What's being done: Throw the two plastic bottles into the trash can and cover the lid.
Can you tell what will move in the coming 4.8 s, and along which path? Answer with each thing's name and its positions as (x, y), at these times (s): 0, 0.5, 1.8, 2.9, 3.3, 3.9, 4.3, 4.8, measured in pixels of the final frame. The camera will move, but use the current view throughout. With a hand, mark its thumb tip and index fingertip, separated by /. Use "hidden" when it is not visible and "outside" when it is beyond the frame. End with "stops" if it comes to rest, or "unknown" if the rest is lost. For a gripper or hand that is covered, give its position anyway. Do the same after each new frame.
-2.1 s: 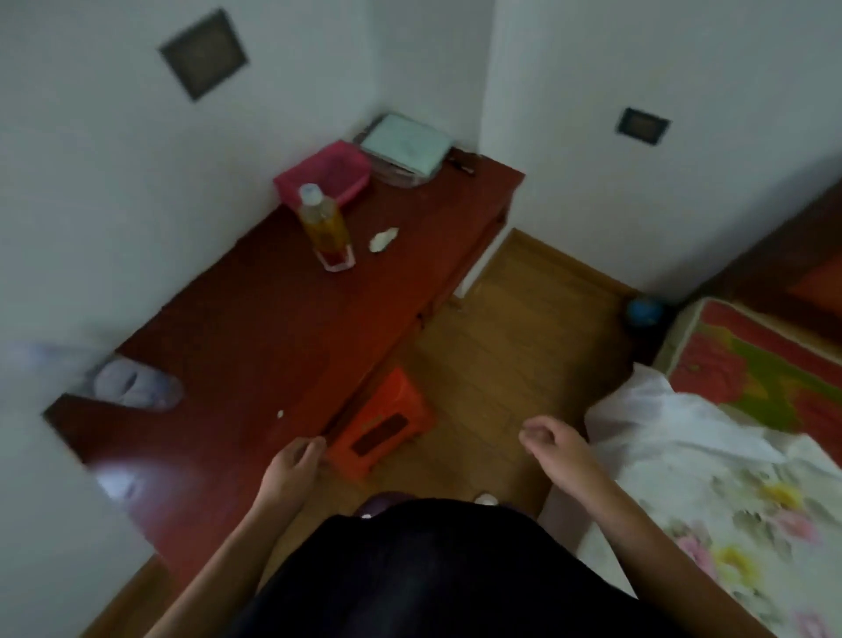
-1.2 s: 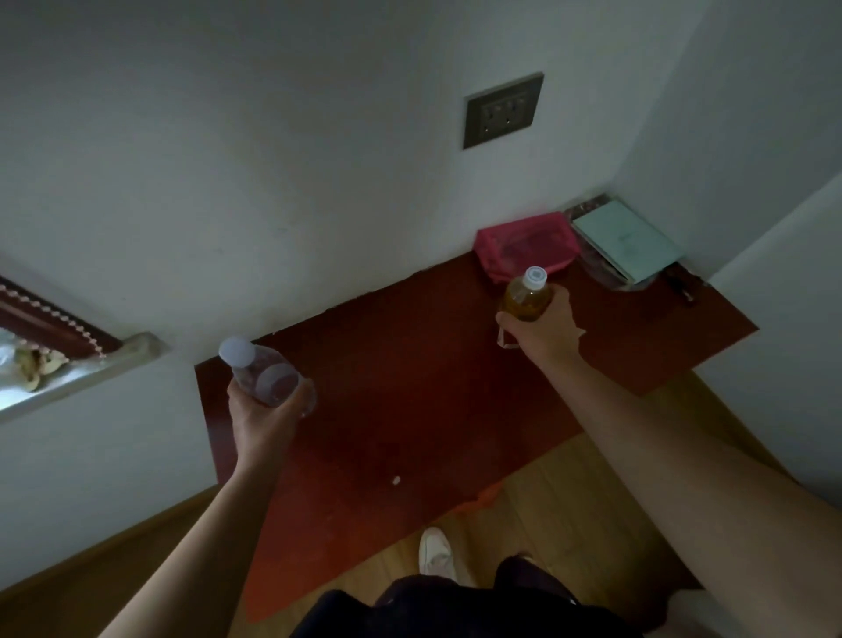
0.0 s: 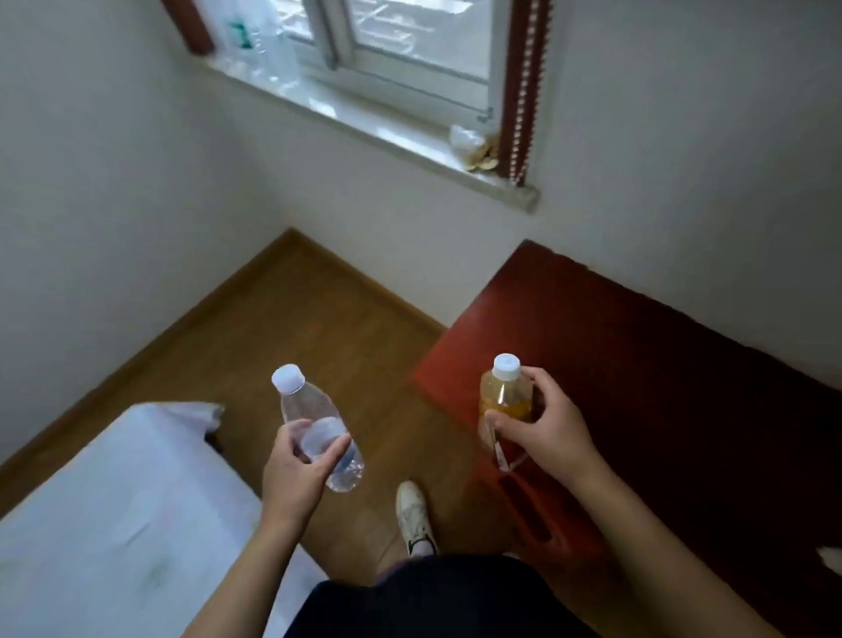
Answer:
clear water bottle with blue label: (320, 431) outside (32, 420) outside outside outside outside outside
tea bottle with yellow and red label: (507, 410) (325, 443) (147, 265) outside outside outside outside outside
left hand: (348, 437)/(320, 425) (160, 624)/outside (56, 402)/(40, 429) outside outside outside outside outside
right hand: (487, 419)/(503, 378) (310, 455)/(318, 419) (138, 272)/(141, 256) outside outside outside outside outside

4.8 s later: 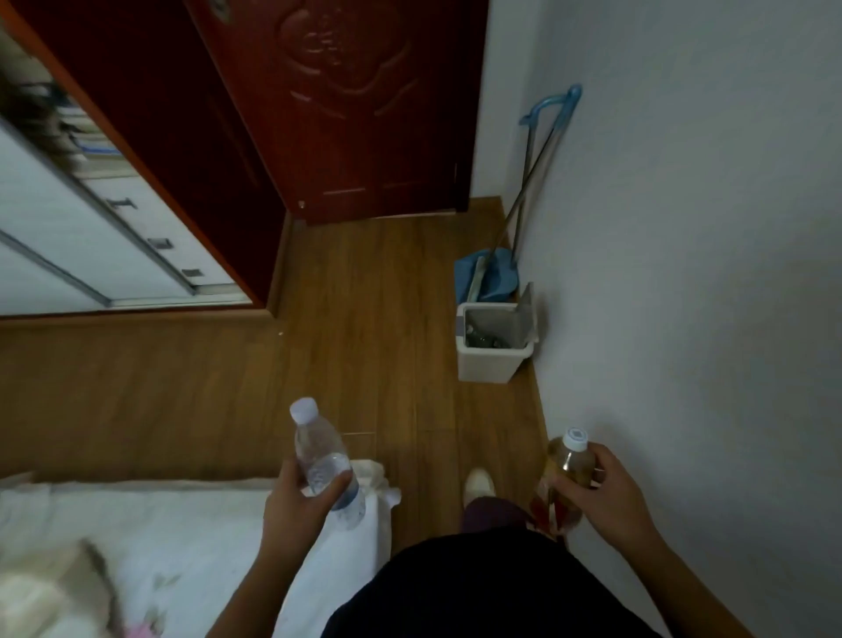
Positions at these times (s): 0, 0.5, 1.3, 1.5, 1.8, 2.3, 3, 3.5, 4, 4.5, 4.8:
clear water bottle with blue label: (326, 464) (296, 285) (433, 136) (459, 157) (472, 203) (479, 273) (507, 292) (511, 300) (497, 293) stops
tea bottle with yellow and red label: (563, 483) (468, 269) (478, 227) (473, 245) (475, 273) (485, 315) (507, 327) (498, 322) (500, 320) (503, 299) hidden
gray trash can lid: (528, 313) (528, 313) (528, 313) (528, 313) (528, 313) (528, 313) (528, 313) (528, 313) (528, 313) (526, 310) (501, 318)
left hand: (347, 475)/(321, 470) (316, 311)/(293, 313) (432, 167)/(432, 167) (453, 187)/(460, 185) (464, 232)/(473, 226) (470, 290)/(481, 282) (498, 315)/(509, 304) (491, 301)/(492, 301) (464, 283)/(463, 285) (474, 267)/(470, 271) (464, 268)/(460, 272)
right hand: (547, 481)/(566, 450) (455, 274)/(465, 257) (470, 222)/(496, 235) (467, 239)/(492, 255) (470, 268)/(491, 284) (485, 313)/(497, 326) (500, 324)/(514, 333) (505, 324)/(512, 332) (488, 317)/(491, 318) (526, 296)/(537, 303) (481, 304)/(488, 311)

